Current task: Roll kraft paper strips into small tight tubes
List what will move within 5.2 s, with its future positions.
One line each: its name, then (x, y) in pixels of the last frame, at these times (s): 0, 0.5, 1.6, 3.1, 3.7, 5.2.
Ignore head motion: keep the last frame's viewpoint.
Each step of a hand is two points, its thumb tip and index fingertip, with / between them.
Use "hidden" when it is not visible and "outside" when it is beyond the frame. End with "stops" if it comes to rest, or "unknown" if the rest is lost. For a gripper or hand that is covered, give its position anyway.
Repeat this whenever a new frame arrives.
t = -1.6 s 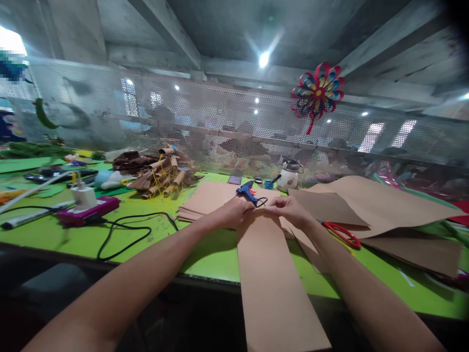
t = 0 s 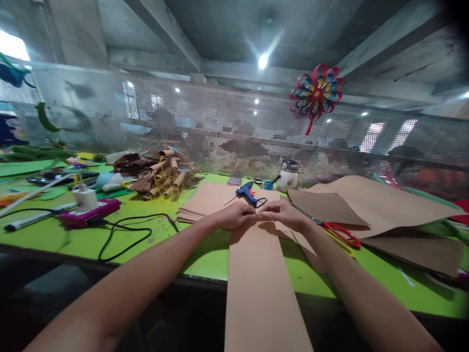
long kraft paper strip: (259, 276) (259, 276) (261, 272) (255, 272) (252, 266) (251, 261)
left hand: (258, 217)/(253, 222) (257, 217)/(253, 222) (255, 216)/(249, 221) (259, 216)/(252, 223) (254, 217)/(248, 225) (248, 205)/(243, 212)
right hand: (264, 216)/(259, 217) (259, 215)/(257, 218) (262, 215)/(260, 219) (261, 218)/(265, 225) (260, 218)/(261, 226) (272, 210)/(266, 218)

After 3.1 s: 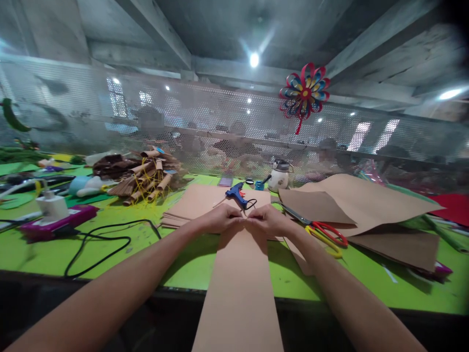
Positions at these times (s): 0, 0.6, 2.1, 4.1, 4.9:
long kraft paper strip: (241, 280) (238, 273) (236, 269) (200, 250) (236, 275)
left hand: (246, 220)/(239, 227) (241, 222)/(235, 229) (235, 208)/(230, 216) unknown
right hand: (248, 221)/(252, 229) (247, 222)/(249, 230) (260, 213)/(254, 221) (254, 214)/(250, 218) (251, 217)/(248, 216)

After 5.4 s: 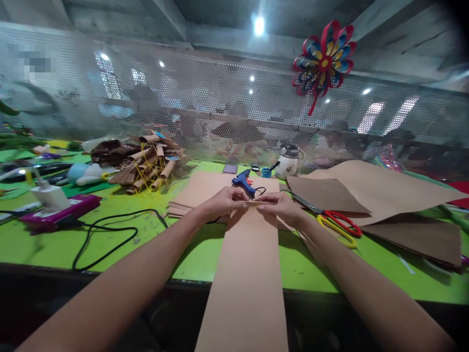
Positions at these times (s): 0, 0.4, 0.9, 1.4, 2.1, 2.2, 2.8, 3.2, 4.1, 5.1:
long kraft paper strip: (248, 269) (239, 265) (243, 269) (257, 273) (254, 265) (254, 265) (258, 259) (261, 264) (275, 257) (262, 261)
left hand: (250, 207)/(249, 206) (247, 208)/(249, 209) (251, 206)/(242, 216) (249, 212)/(254, 215) (253, 208)/(247, 215) (253, 208)/(249, 214) (251, 205)/(251, 209) (253, 204)/(247, 210) (256, 202)/(250, 213) (249, 206)/(243, 215)
right hand: (259, 209)/(253, 203) (259, 209)/(251, 203) (256, 211)/(247, 208) (252, 213)/(246, 210) (260, 203)/(259, 211) (260, 204)/(260, 210) (261, 199)/(259, 209) (260, 198)/(255, 202) (267, 201)/(259, 196) (270, 207)/(260, 203)

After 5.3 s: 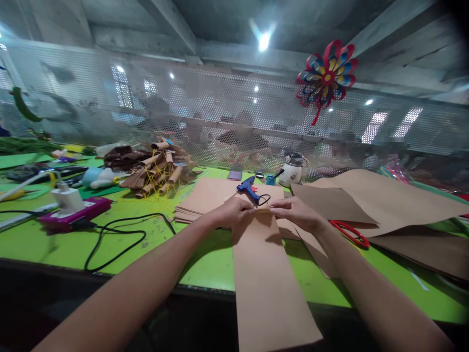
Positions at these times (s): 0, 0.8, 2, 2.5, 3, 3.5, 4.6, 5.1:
long kraft paper strip: (267, 269) (272, 276) (285, 275) (286, 274) (287, 273) (279, 270) (259, 263) (256, 260)
left hand: (256, 212)/(250, 221) (262, 214)/(255, 221) (263, 218)/(255, 224) (261, 214)/(252, 222) (262, 216)/(251, 223) (256, 215)/(247, 223) (252, 202)/(249, 207) (262, 214)/(261, 216)
right hand: (273, 213)/(264, 211) (267, 207)/(266, 213) (275, 209)/(272, 218) (277, 206)/(275, 214) (275, 209)/(271, 213) (273, 214)/(270, 219) (282, 197)/(270, 203) (279, 219)/(269, 210)

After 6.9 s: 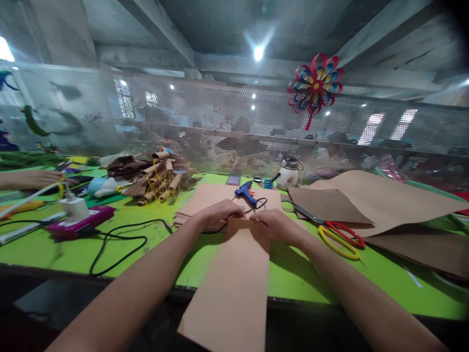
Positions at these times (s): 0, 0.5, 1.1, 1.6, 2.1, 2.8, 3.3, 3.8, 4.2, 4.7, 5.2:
long kraft paper strip: (237, 274) (247, 278) (247, 276) (250, 277) (251, 272) (247, 272) (250, 271) (255, 266) (260, 261) (257, 264) (258, 268)
left hand: (245, 215)/(244, 224) (244, 218)/(242, 226) (251, 221)/(247, 227) (254, 221)/(248, 227) (249, 222)/(253, 225) (248, 219)/(253, 222) (251, 218)/(249, 223) (240, 221)/(243, 224) (242, 213)/(241, 219) (254, 215)/(247, 219) (254, 218)/(251, 223)
right hand: (260, 224)/(248, 222) (255, 224)/(247, 219) (256, 223)/(249, 219) (258, 222)/(262, 230) (259, 222)/(262, 228) (261, 220)/(264, 224) (259, 219)/(266, 228) (263, 218)/(254, 218) (265, 212)/(264, 217) (263, 212)/(266, 219) (267, 216)/(267, 223)

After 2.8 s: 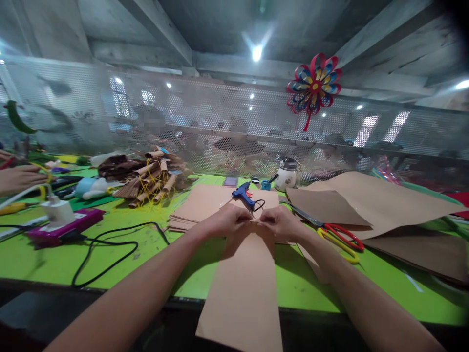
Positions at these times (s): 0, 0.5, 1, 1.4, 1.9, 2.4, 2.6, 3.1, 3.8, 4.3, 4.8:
long kraft paper strip: (245, 280) (247, 278) (253, 273) (258, 267) (255, 270) (256, 276) (262, 275) (261, 264) (267, 267) (244, 271) (258, 272)
left hand: (246, 223)/(251, 226) (249, 222)/(246, 227) (237, 225)/(241, 228) (240, 216)/(239, 223) (252, 219)/(245, 223) (253, 222)/(249, 227) (253, 219)/(247, 227) (248, 212)/(240, 222) (248, 208)/(239, 218) (258, 227)/(251, 238) (252, 209)/(256, 221)
right hand: (260, 224)/(263, 228) (257, 223)/(264, 232) (261, 222)/(252, 222) (263, 216)/(262, 220) (261, 216)/(264, 223) (266, 221)/(266, 227) (266, 215)/(268, 222) (275, 207)/(275, 215) (278, 200)/(278, 210) (273, 230)/(265, 223) (266, 224)/(268, 230)

